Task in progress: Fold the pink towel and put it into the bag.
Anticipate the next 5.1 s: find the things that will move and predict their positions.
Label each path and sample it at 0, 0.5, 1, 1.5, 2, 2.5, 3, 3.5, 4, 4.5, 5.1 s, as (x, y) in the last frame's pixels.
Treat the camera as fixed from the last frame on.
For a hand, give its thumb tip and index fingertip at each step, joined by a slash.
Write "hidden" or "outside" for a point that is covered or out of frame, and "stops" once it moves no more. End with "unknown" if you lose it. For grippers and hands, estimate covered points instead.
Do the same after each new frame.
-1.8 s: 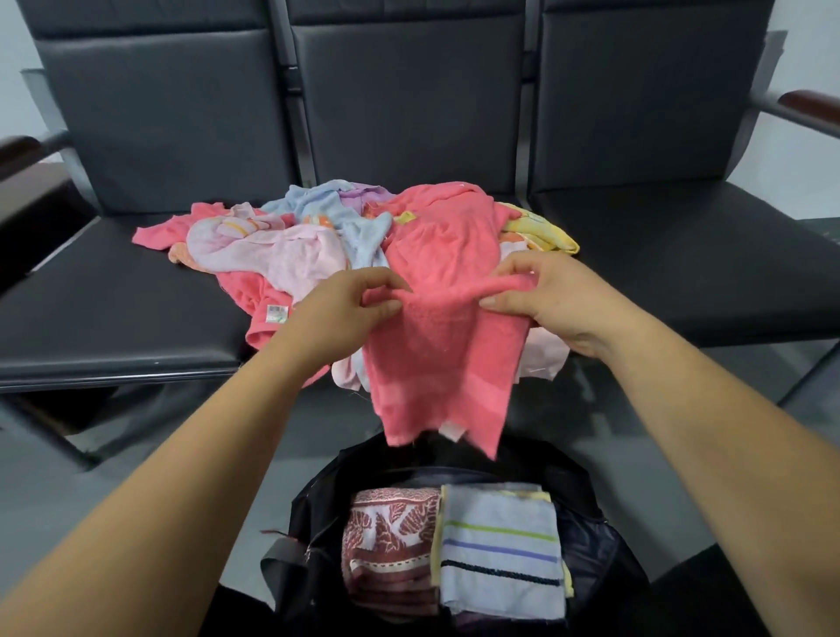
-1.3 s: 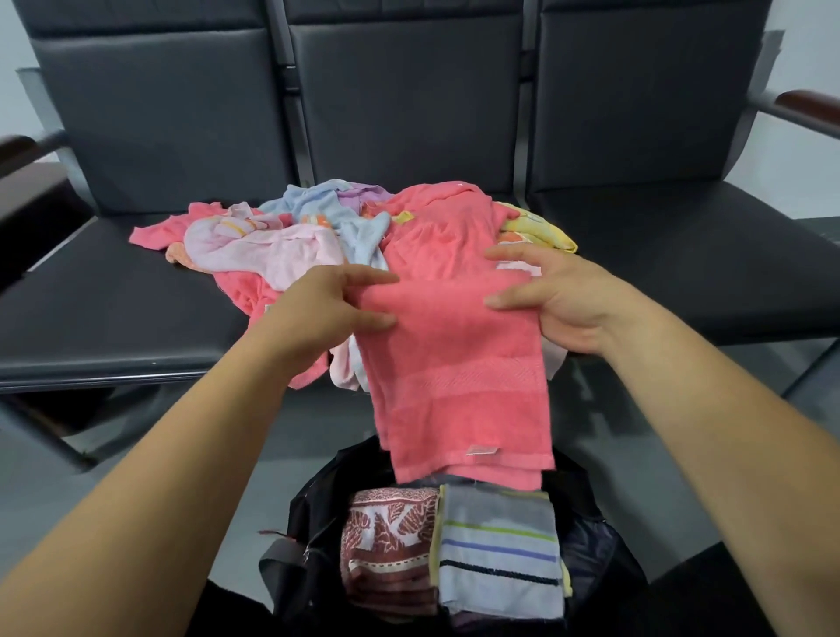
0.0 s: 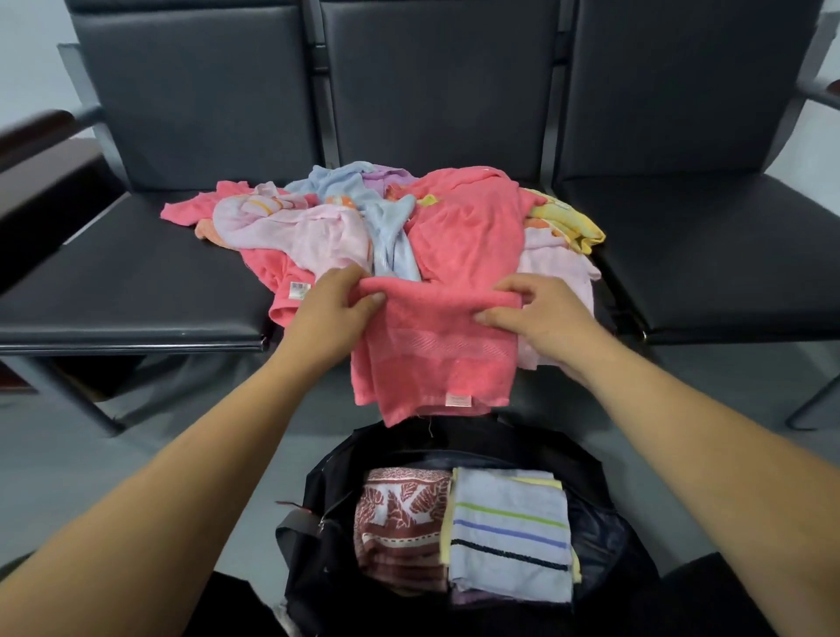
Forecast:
pink towel: (434, 348) (386, 518) (396, 515) (388, 518) (398, 492) stops
pink towel: (470, 221) (470, 221) (470, 221) (470, 221) (470, 221) (465, 236) (485, 192) (557, 126) (564, 260) (429, 289) (414, 353)
left hand: (379, 293)/(373, 297) (359, 454)/(348, 461) (367, 508)/(345, 502) (349, 487)/(350, 486) (370, 307)/(374, 303) (390, 299)/(390, 281) (482, 250)/(471, 181) outside/(539, 19) unknown
right hand: (473, 319)/(480, 302) (423, 485)/(439, 480) (420, 513)/(437, 494) (436, 483)/(441, 489) (456, 294)/(458, 298) (495, 263)/(496, 259) (516, 121)/(512, 121) outside unknown

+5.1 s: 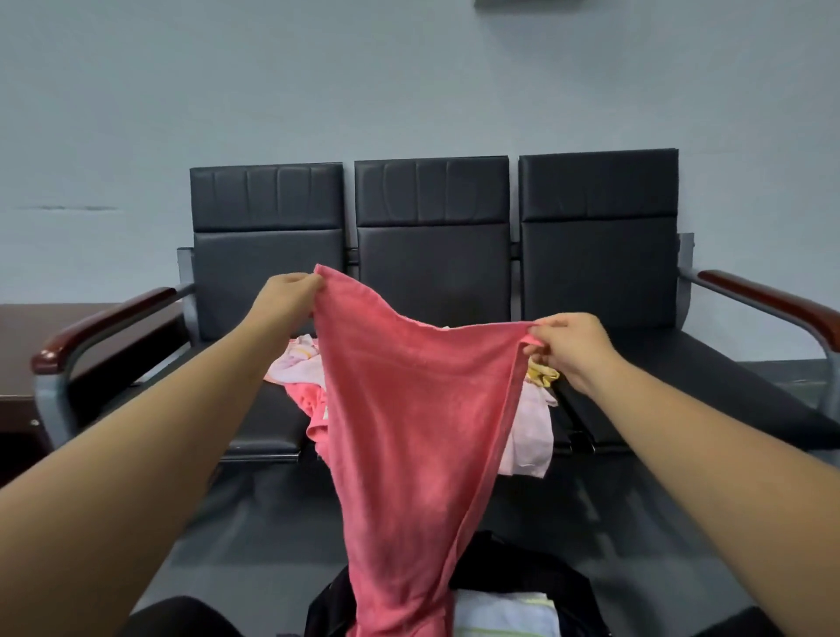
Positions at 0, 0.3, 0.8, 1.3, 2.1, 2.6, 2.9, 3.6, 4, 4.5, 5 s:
pink towel: (417, 447) (426, 471) (441, 470) (429, 473) (457, 418) (467, 395) (452, 415) (452, 430) (442, 442) (458, 471) (443, 431)
left hand: (322, 284)/(324, 298) (342, 335)/(344, 343) (416, 347)/(419, 351) (445, 320)/(434, 336) (409, 311)/(393, 322) (405, 259)/(398, 267) (404, 250)/(396, 250) (409, 271)/(409, 281) (432, 294)/(439, 311) (449, 389)/(458, 389) (416, 351)/(433, 353)
right hand: (535, 337)/(527, 337) (534, 328)/(530, 328) (493, 329)/(488, 321) (438, 341)/(439, 343) (513, 283)/(513, 287) (521, 251)/(525, 252) (520, 272)/(528, 255) (483, 277)/(472, 276) (460, 319)/(449, 322) (478, 371)/(473, 359) (457, 395)/(448, 411)

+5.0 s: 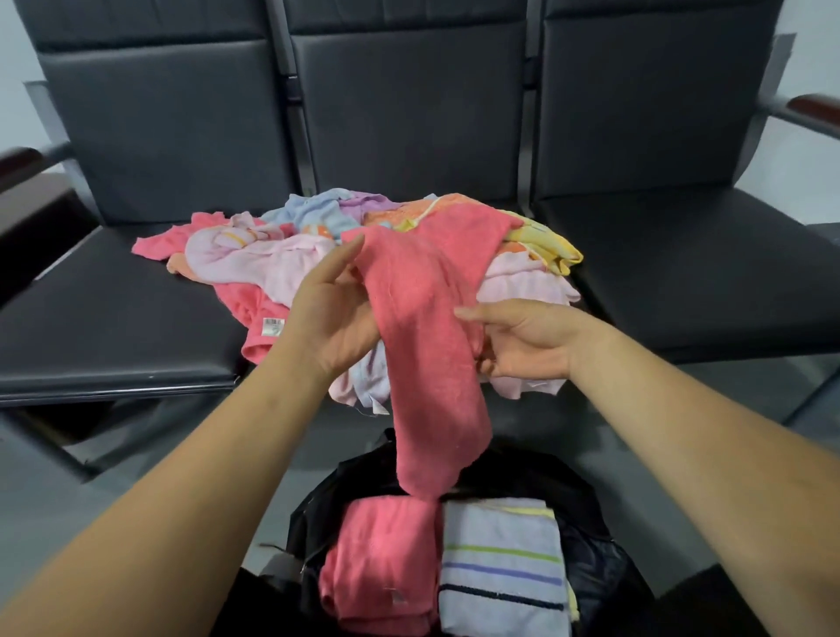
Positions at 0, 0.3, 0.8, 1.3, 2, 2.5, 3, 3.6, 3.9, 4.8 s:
pink towel: (427, 357) (453, 365) (459, 375) (422, 386) (429, 369) (435, 362) (426, 343) (425, 335) (422, 312) (431, 372)
left hand: (377, 240)/(408, 240) (427, 301)/(436, 319) (443, 309)/(446, 315) (408, 286)/(420, 270) (378, 266)/(393, 258) (361, 275)/(377, 275) (336, 251)/(345, 249) (342, 246)/(345, 243) (355, 254)/(343, 197) (388, 311)/(390, 308)
right hand: (447, 310)/(435, 327) (460, 269)/(454, 266) (471, 271)/(473, 259) (458, 278)/(441, 279) (488, 279)/(462, 266) (482, 266)/(465, 242) (481, 266)/(471, 226) (501, 233)/(497, 226) (488, 232)/(485, 194) (442, 311)/(450, 299)

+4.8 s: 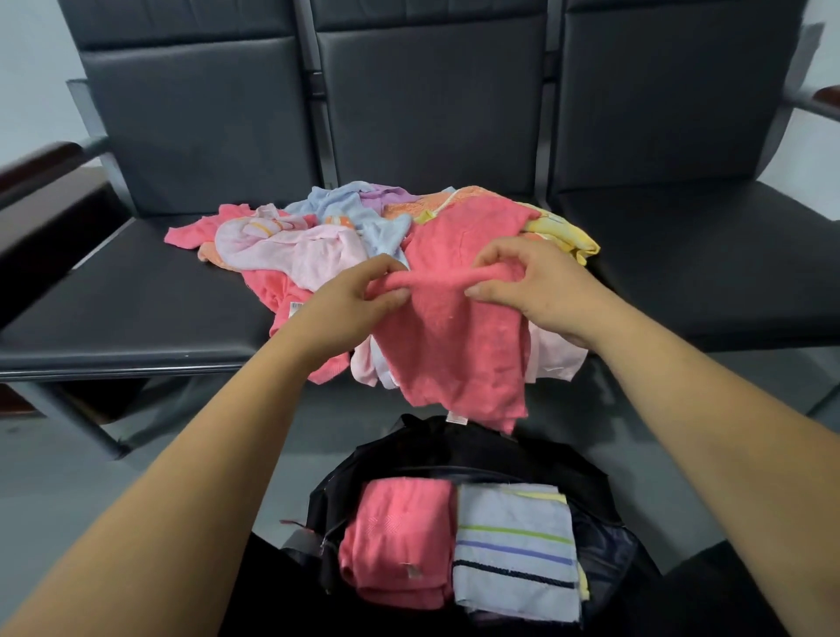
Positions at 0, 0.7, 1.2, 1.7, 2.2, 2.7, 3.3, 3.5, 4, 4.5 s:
pink towel: (455, 344) (445, 339) (456, 358) (454, 334) (488, 350) (527, 501) (530, 534) stops
pink towel: (462, 236) (462, 236) (462, 236) (462, 236) (462, 236) (462, 236) (462, 236) (462, 236) (473, 240) (458, 217)
left hand: (412, 292)/(414, 289) (406, 293)/(415, 291) (409, 289)/(406, 274) (391, 291)/(398, 267) (422, 289)/(418, 303) (479, 438)/(460, 449) (487, 374)/(482, 388) (472, 317)/(471, 314) (429, 313)/(425, 308) (436, 248)/(425, 245)
right hand: (464, 292)/(472, 281) (489, 283)/(495, 291) (491, 303)/(475, 270) (486, 303)/(487, 265) (521, 311)/(533, 302) (553, 476)/(560, 470) (549, 394)/(546, 391) (544, 342)/(545, 348) (463, 310)/(482, 290) (473, 246)/(487, 255)

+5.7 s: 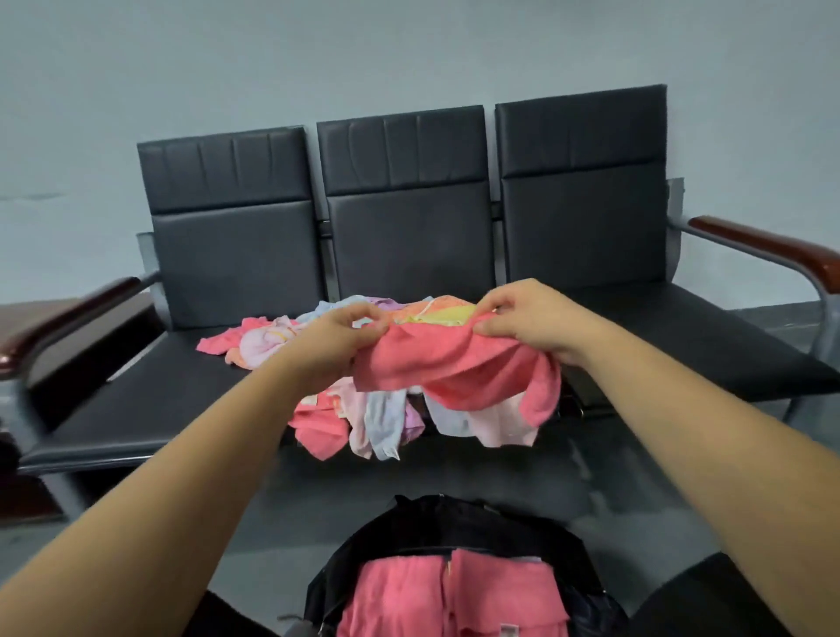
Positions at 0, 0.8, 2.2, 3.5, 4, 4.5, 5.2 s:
pink towel: (459, 365) (420, 182) (409, 404) (394, 439) (413, 361) (427, 371) (425, 380)
left hand: (389, 324)/(393, 330) (310, 89)/(336, 114) (313, 210)/(309, 239) (376, 255)/(368, 271) (331, 170)/(338, 177) (340, 174)/(345, 180) (415, 332)/(423, 323)
right hand: (474, 332)/(467, 328) (477, 89)/(444, 104) (498, 265)/(503, 271) (406, 258)/(409, 265) (471, 135)/(473, 143) (475, 181)/(469, 175) (440, 201)/(432, 193)

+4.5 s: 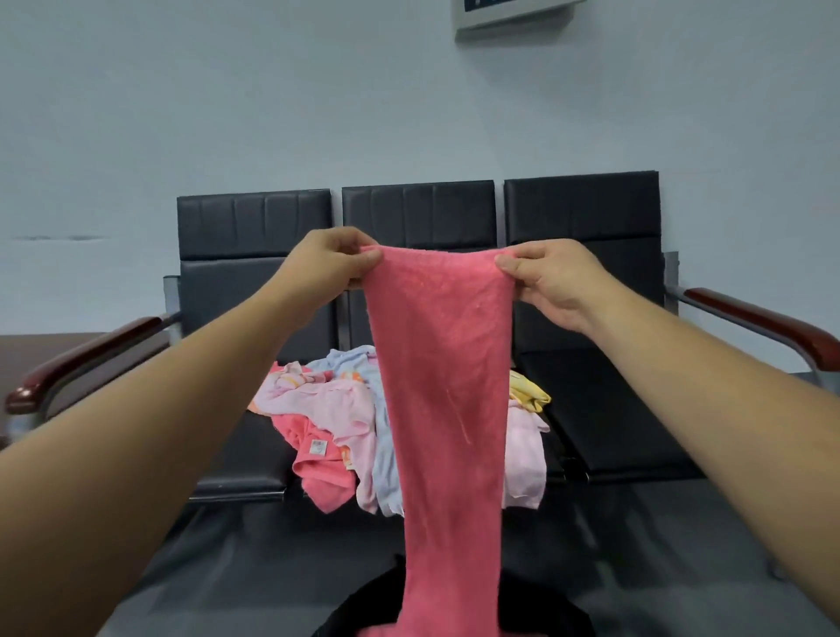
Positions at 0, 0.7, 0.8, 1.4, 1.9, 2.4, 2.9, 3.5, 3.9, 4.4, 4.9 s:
pink towel: (446, 433) (445, 444) (456, 442) (443, 471) (457, 478) (447, 475) (429, 472) (423, 457) (435, 462) (433, 476) (447, 463)
left hand: (378, 254)/(382, 259) (434, 395)/(440, 385) (430, 429)/(436, 428) (414, 383)/(442, 389) (446, 433)/(451, 439) (422, 400)/(434, 406) (410, 398)/(419, 413) (406, 403)/(412, 396) (391, 397)/(399, 402) (392, 401)/(392, 408) (400, 398)/(404, 389)
right hand: (494, 264)/(488, 258) (462, 280)/(455, 272) (474, 284)/(469, 278) (472, 384)/(454, 421) (467, 383)/(459, 384) (491, 395)/(480, 391) (471, 409)/(468, 409) (447, 418)/(440, 417) (470, 403)/(466, 400) (467, 398)/(462, 401) (477, 392)/(468, 386)

